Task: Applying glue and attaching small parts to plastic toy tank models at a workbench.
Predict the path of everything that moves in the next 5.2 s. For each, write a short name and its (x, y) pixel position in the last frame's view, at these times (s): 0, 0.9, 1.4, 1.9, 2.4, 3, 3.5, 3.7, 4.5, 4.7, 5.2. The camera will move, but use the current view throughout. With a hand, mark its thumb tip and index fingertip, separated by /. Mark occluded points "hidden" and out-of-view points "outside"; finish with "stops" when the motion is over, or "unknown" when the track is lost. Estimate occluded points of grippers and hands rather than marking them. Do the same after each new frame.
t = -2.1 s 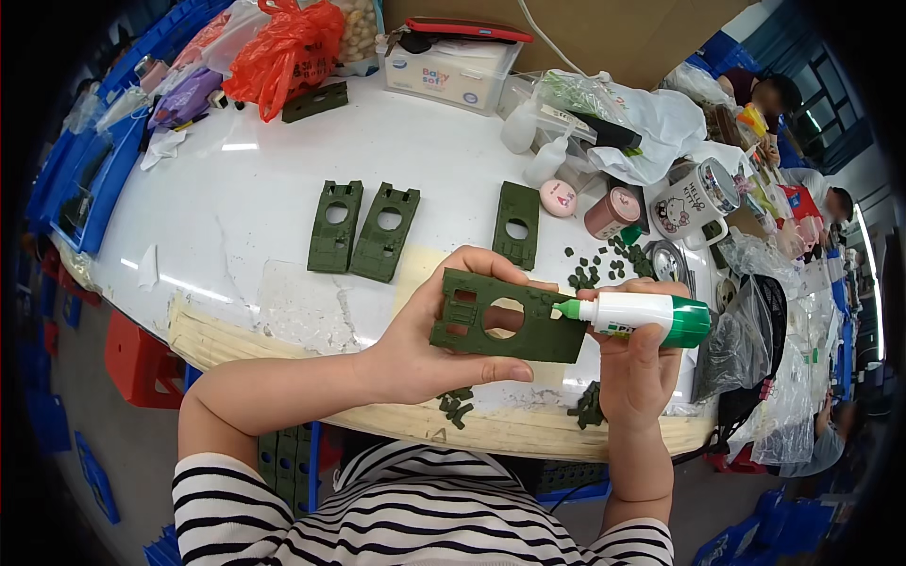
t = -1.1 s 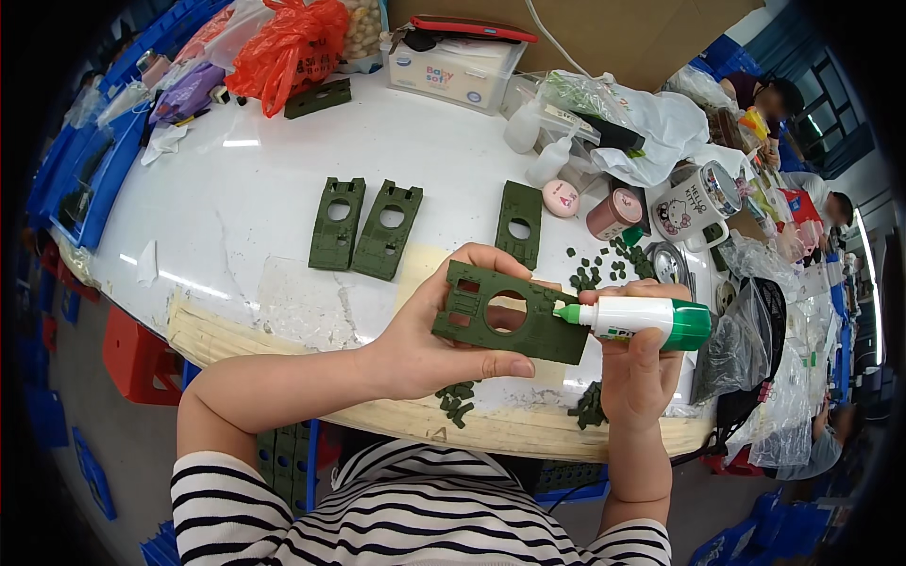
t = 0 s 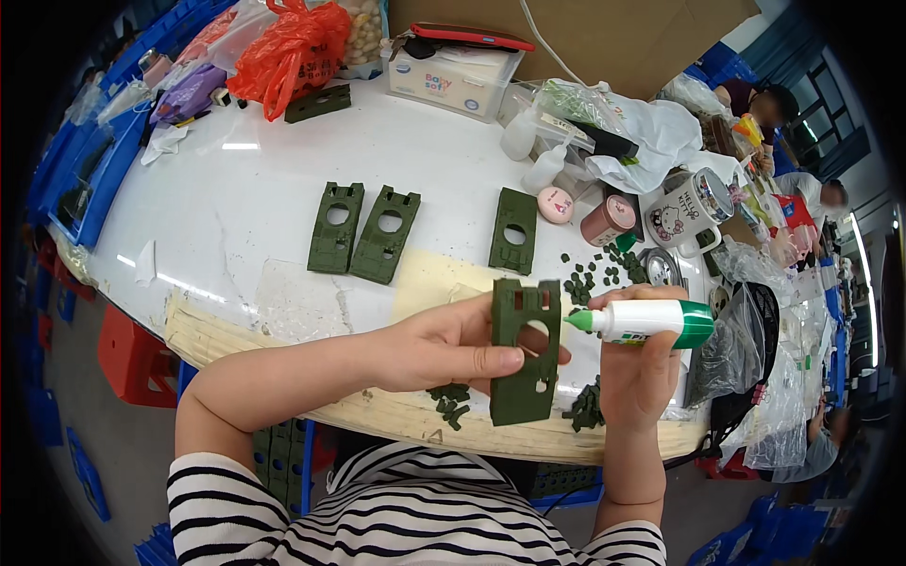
green plastic tank hull: (525, 350) (526, 373) (525, 372) (524, 371) (523, 372) (526, 368) (524, 359) stops
white and green glue bottle: (643, 323) (618, 334) (617, 335) (617, 337) (614, 336) (636, 330) (649, 328) stops
left hand: (525, 351)/(555, 304) (520, 385)/(549, 355) unknown
right hand: (669, 341)/(643, 293) (616, 351)/(616, 301) (616, 353)/(614, 303) (621, 357)/(614, 304) (613, 355)/(611, 305) (653, 351)/(631, 299) (658, 351)/(650, 300) (658, 353)/(654, 295) (655, 353)/(648, 296) (668, 353)/(651, 298) (652, 356)/(646, 300)

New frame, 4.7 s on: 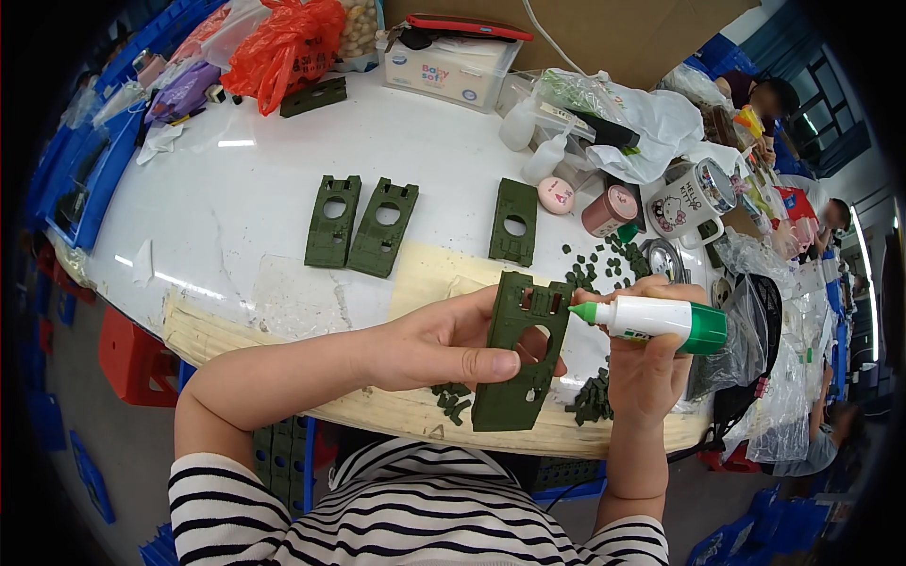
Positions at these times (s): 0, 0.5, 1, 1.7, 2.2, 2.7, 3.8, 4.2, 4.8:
green plastic tank hull: (524, 351) (524, 350) (524, 350) (276, 224) (284, 223) (287, 231) stops
green plastic tank hull: (314, 96) (314, 96) (314, 96) (314, 96) (314, 96) (319, 93) (505, 244) (497, 282) (496, 307)
white and green glue bottle: (653, 321) (647, 323) (646, 323) (704, 327) (697, 326) (680, 312) (656, 307) (638, 309) (625, 304)
left hand: (523, 362)/(562, 302) (522, 359)/(565, 304) (520, 362)/(567, 305) (270, 213)/(292, 190) (275, 208)/(272, 187) (318, 115)/(318, 82) (475, 211)/(522, 206) (490, 308)/(514, 231) (510, 370)/(513, 277)
right hand: (673, 346)/(655, 290) (657, 349)/(649, 292) (654, 347)/(650, 293) (736, 347)/(708, 298) (725, 347)/(697, 294) (703, 333)/(683, 281) (677, 331)/(651, 270) (674, 323)/(630, 283) (639, 317)/(620, 276)

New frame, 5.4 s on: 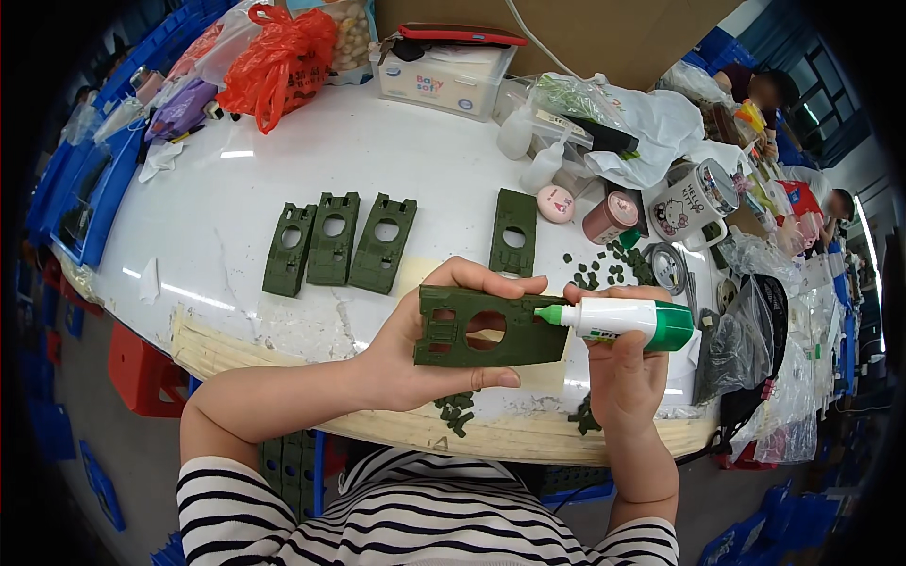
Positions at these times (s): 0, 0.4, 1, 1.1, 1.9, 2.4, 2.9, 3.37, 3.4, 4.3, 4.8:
green plastic tank hull: (491, 328) (491, 328) (491, 323) (490, 324) (489, 324) (506, 340) (530, 356) stops
white and green glue bottle: (619, 320) (618, 320) (618, 320) (618, 321) (615, 321) (648, 324) (631, 328) stops
left hand: (508, 385)/(517, 294) (506, 383)/(514, 299) (508, 381)/(518, 288) (508, 381)/(517, 289) (509, 382)/(518, 290) (506, 371)/(532, 261) (510, 372)/(536, 282) stops
right hand: (632, 336)/(615, 291) (631, 336)/(614, 291) (636, 336)/(615, 291) (633, 336)/(614, 293) (630, 336)/(613, 292) (680, 344)/(643, 291) (635, 350)/(631, 292) stops

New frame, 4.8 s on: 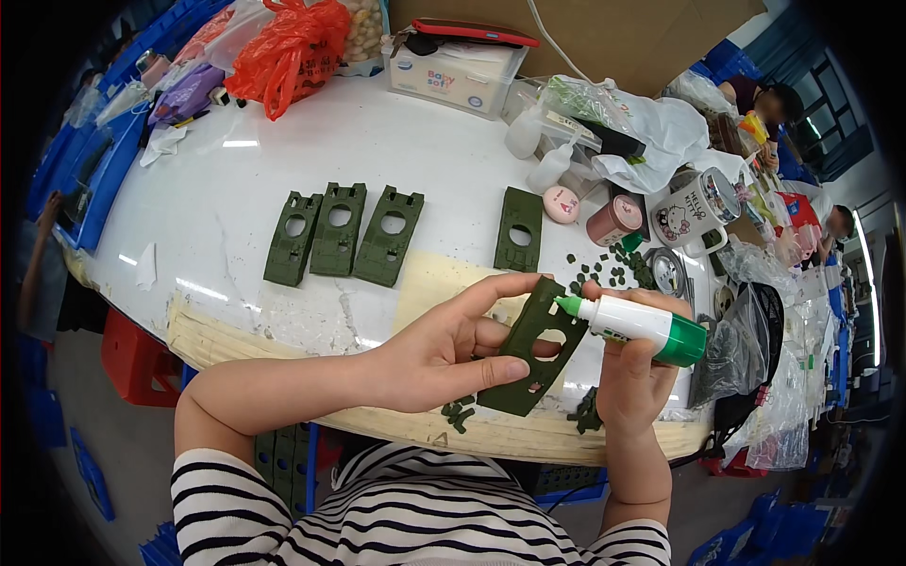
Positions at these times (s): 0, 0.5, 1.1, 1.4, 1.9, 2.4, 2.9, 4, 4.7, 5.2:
white and green glue bottle: (636, 325) (635, 325) (634, 323) (629, 325) (628, 327) (627, 327) (655, 326) hidden (656, 324) (655, 329)
left hand: (516, 370)/(538, 278) (519, 368)/(539, 279) (519, 363)/(537, 275) (521, 360)/(536, 273) (519, 362)/(535, 275) (520, 360)/(536, 273) (519, 357)/(531, 269) (518, 364)/(527, 271) (516, 364)/(526, 272) (513, 358)/(522, 263)
right hand: (641, 347)/(636, 294) (640, 347)/(635, 295) (645, 347)/(634, 293) (634, 352)/(629, 296) (627, 350)/(628, 297) (627, 353)/(628, 298) (672, 357)/(655, 293) unknown

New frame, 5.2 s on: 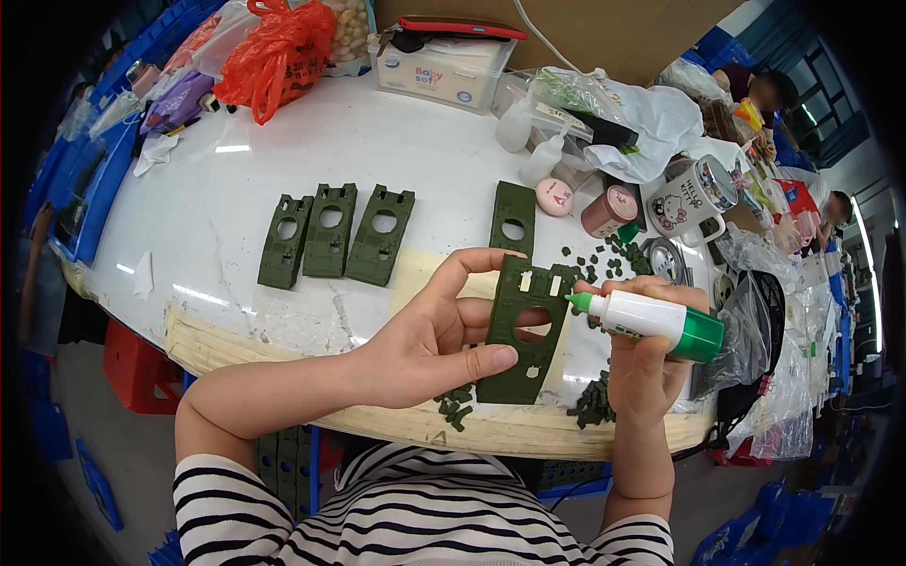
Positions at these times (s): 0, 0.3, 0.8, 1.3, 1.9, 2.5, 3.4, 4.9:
green plastic tank hull: (525, 330) (525, 330) hidden hidden (508, 291) (481, 246) (452, 202) (487, 311)
white and green glue bottle: (650, 321) (646, 320) (646, 319) (645, 319) (708, 332) (546, 384) stops
small green plastic hatch piece: hidden hidden hidden hidden hidden hidden (635, 263) (589, 292)
right hand: (656, 346)/(649, 287) (647, 344)/(644, 285) (645, 346)/(642, 284) (648, 349)/(648, 287) (701, 352)/(703, 294) (573, 390)/(564, 354) (640, 271)/(643, 263) (597, 301)/(593, 283)

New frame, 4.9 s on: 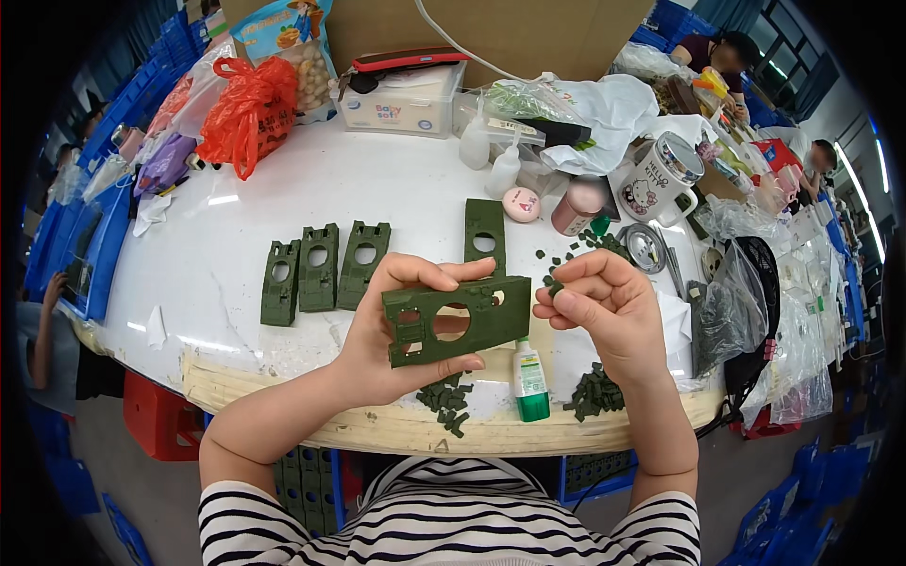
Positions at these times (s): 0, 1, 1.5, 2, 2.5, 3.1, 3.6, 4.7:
green plastic tank hull: (456, 320) (466, 338) (469, 345) (471, 350) (471, 352) (471, 352) (472, 353) (416, 252)
small green plastic hatch piece: (555, 289) (543, 310) (533, 322) (520, 325) (519, 326) (518, 322) (518, 322) hidden
left hand: (473, 365)/(452, 286) (485, 378)/(460, 311) (488, 380)/(463, 325) (490, 387)/(472, 330) (492, 387)/(472, 332) (492, 385)/(474, 333) (491, 387)/(474, 335) (446, 296)/(428, 209)
right hand: (563, 295)/(558, 279) (550, 320)/(544, 301) (534, 335)/(536, 319) (524, 341)/(526, 327) (523, 342)/(524, 328) (520, 338)/(523, 326) (522, 336)/(527, 330) (520, 363)/(526, 356)

